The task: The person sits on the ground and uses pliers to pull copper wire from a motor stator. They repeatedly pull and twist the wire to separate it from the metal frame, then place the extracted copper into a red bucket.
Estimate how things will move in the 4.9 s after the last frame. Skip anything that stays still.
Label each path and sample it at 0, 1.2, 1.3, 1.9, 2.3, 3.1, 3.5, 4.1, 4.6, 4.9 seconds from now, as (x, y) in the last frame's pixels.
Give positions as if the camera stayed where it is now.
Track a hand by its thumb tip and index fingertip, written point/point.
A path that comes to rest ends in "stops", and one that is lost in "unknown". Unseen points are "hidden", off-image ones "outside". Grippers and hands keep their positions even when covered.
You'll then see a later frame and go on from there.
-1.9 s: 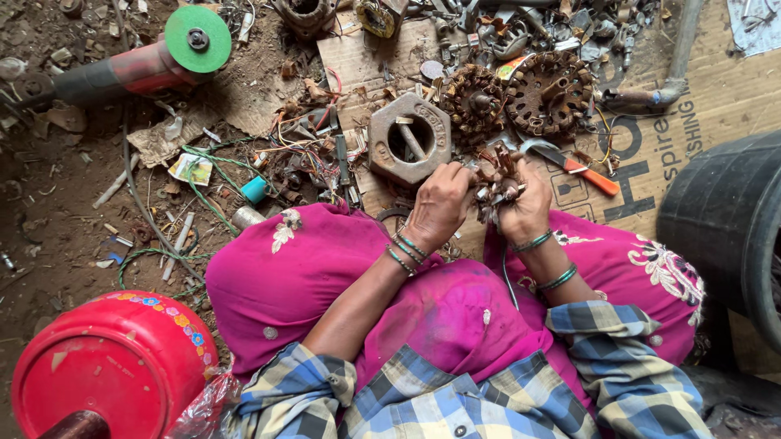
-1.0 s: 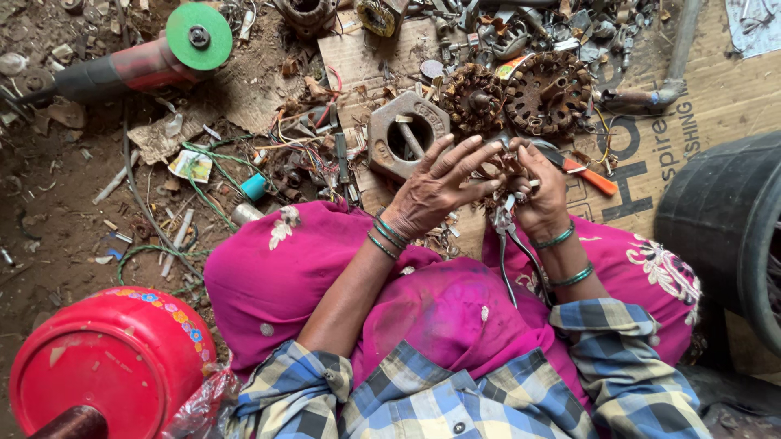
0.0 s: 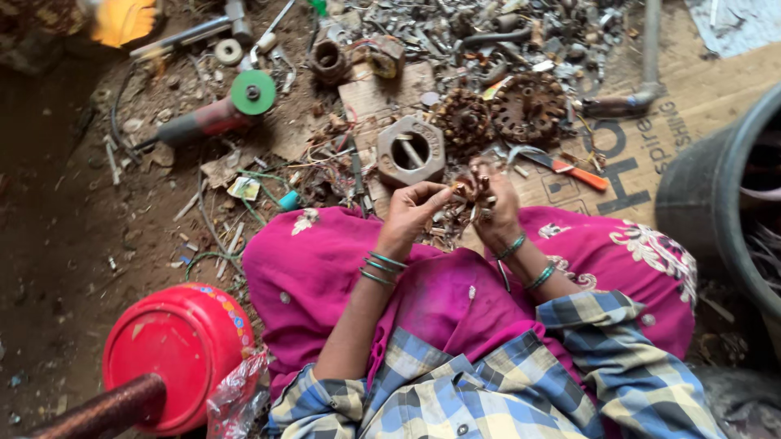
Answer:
copper wire winding bundle: (473, 191) (463, 192) (464, 192) (461, 194) (464, 188) (525, 168) (510, 184) (460, 177) (465, 184) (472, 182)
left hand: (449, 192)/(455, 188) (458, 201)/(441, 186) (459, 201)/(442, 185) (449, 196)/(437, 178) (450, 192)/(444, 187) (382, 183)/(379, 180) (429, 189)/(431, 182) (450, 192)/(454, 183) (446, 199)/(446, 176) (449, 193)/(454, 176)
right hand: (485, 168)/(475, 164) (492, 168)/(484, 167) (492, 168)/(485, 167) (489, 169)/(482, 167) (495, 172)/(487, 170) (560, 147)/(548, 143) (543, 152)/(533, 149) (496, 170)/(475, 155) (477, 179)/(476, 164) (497, 167)/(483, 168)

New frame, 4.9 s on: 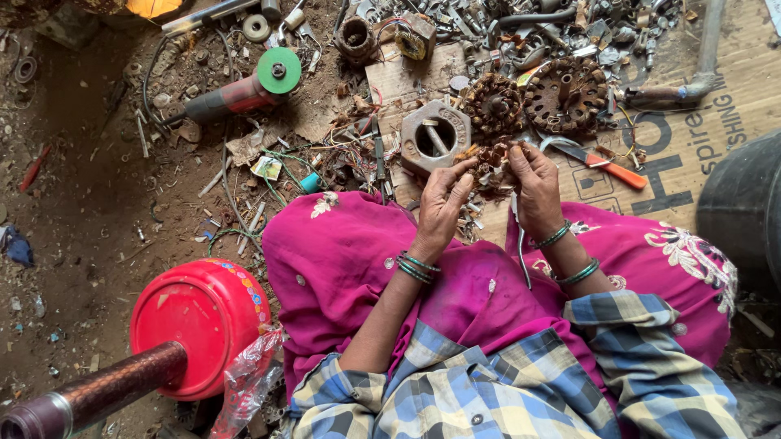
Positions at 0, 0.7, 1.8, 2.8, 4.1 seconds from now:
copper wire winding bundle: (489, 166) (480, 164) (464, 161) stops
left hand: (466, 177)/(471, 159) (460, 183)/(449, 168) (443, 178)/(449, 175) (448, 178)/(449, 177) (448, 178)/(446, 170)
right hand: (516, 149)/(501, 151) (504, 154)/(492, 150) (479, 175)/(486, 153) (473, 172)/(479, 149) (474, 170)/(476, 149)

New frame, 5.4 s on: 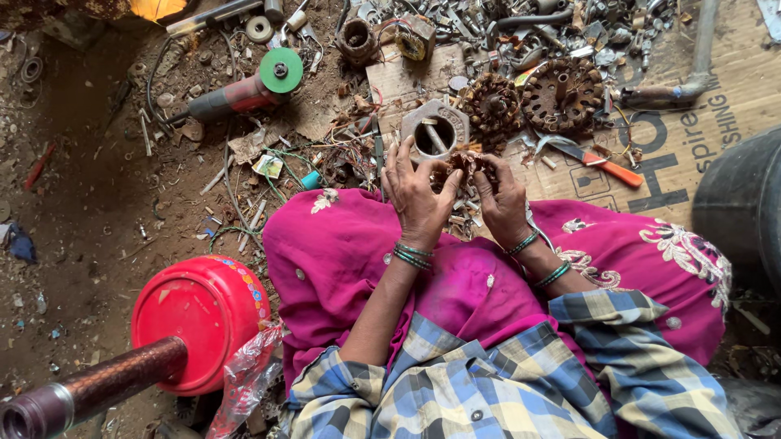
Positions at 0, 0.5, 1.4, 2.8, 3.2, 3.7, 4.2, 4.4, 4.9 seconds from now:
copper wire winding bundle: (461, 169) (463, 169) (468, 180) (472, 179) (473, 179) (473, 184) (466, 194) stops
left hand: (457, 176)/(444, 171) (459, 179)/(447, 176) (456, 185)/(452, 183) (449, 193)/(444, 186) (449, 185)/(446, 183) (449, 188)/(453, 188) (443, 194)/(444, 195) (437, 196)/(441, 189) (442, 190)/(442, 187)
right hand: (478, 172)/(481, 156) (478, 172)/(482, 156) (485, 166)/(477, 160) (476, 178)/(487, 158) (477, 174)/(486, 159) (467, 182)/(476, 164) (460, 193)/(466, 172) stops

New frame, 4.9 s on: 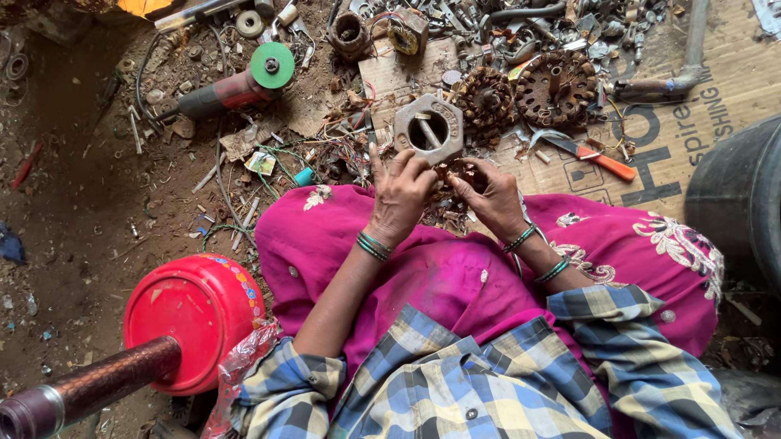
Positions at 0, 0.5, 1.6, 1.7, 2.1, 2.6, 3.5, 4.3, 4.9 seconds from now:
copper wire winding bundle: (455, 183) (458, 184) (455, 176) (456, 174) (458, 175) (466, 167) (443, 176) (442, 187) (439, 189)
left hand: (430, 181)/(431, 177) (436, 184)/(440, 175) (428, 170)/(426, 151) (429, 172)/(426, 157) (418, 170)/(422, 188) (443, 194)/(421, 151) (438, 181)/(433, 180) (433, 190)/(435, 196) (415, 176)/(423, 190)
right hand: (452, 181)/(457, 161) (457, 177)/(462, 159) (465, 167)/(463, 156) (467, 166)/(464, 156) (476, 158)/(473, 149) (494, 148)/(479, 147) (453, 179)/(461, 153) (464, 170)/(454, 165) (459, 180)/(455, 186)

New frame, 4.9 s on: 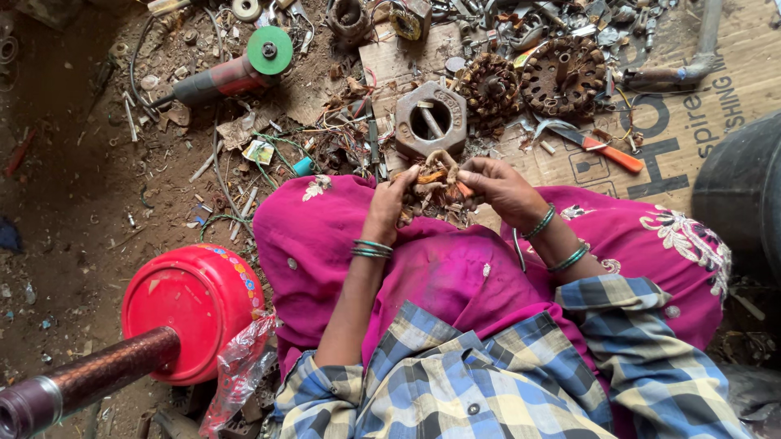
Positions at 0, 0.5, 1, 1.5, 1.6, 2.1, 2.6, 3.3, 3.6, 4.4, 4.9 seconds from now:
copper wire winding bundle: (441, 183) (460, 182) (451, 195) (445, 189) (446, 190) (443, 188) (411, 160) (417, 138) (432, 119) (440, 123) (434, 127)
orange-handled knife: (593, 144) (593, 144) (593, 144) (593, 144) (593, 144) (593, 144) (579, 123) (488, 149) (450, 146) (437, 141) (438, 146)
left hand: (417, 170)/(425, 183) (448, 206)/(445, 174) (442, 209)/(446, 184) (459, 199)/(447, 175) (456, 191)/(444, 180) (432, 180)/(436, 177) (407, 154)/(400, 149) (411, 134)/(408, 129) (430, 116)/(424, 111) (435, 122)/(430, 112) (429, 126)/(424, 115)
right hand: (461, 175)/(457, 181) (474, 167)/(467, 169) (470, 178)/(454, 168) (455, 174)/(451, 168) (456, 174)/(452, 168) (467, 170)/(460, 160) (592, 132)/(609, 113) (517, 167)/(515, 149) (490, 157)/(475, 158) (463, 170)/(461, 136) (467, 174)/(455, 141)

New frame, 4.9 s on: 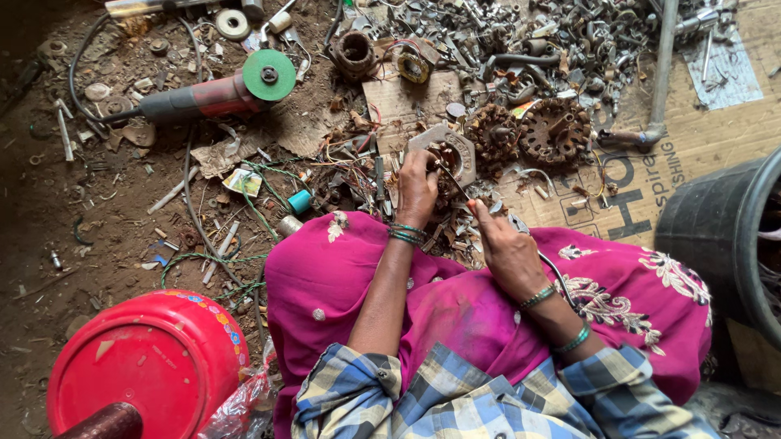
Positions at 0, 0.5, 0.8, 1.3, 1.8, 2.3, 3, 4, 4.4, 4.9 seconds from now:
copper wire winding bundle: (441, 173) (440, 174) (440, 192) (448, 190) (445, 190) (440, 193) (442, 197) (438, 192) (445, 193) (452, 192)
orange-handled knife: (471, 201) (462, 187) (450, 168) (481, 198) (460, 185) (458, 181) (474, 210) (466, 189) (481, 204) (486, 187)
left hand: (435, 171)/(432, 160) (432, 171)/(436, 161) (437, 172)/(441, 167) (440, 174)/(443, 165) (442, 174)/(445, 166) (440, 174)/(443, 168) (439, 172)/(442, 166) (438, 176)/(441, 170) (441, 178)/(447, 170) (447, 179)/(453, 172)
right hand: (485, 226)/(476, 194) (483, 222)/(467, 184) (474, 202)/(459, 165) (485, 229)/(490, 194) (464, 216)/(464, 185) (460, 210)/(460, 183) (465, 239)/(470, 202) (459, 225)/(460, 191) (469, 238)/(471, 200) (472, 225)/(474, 188)

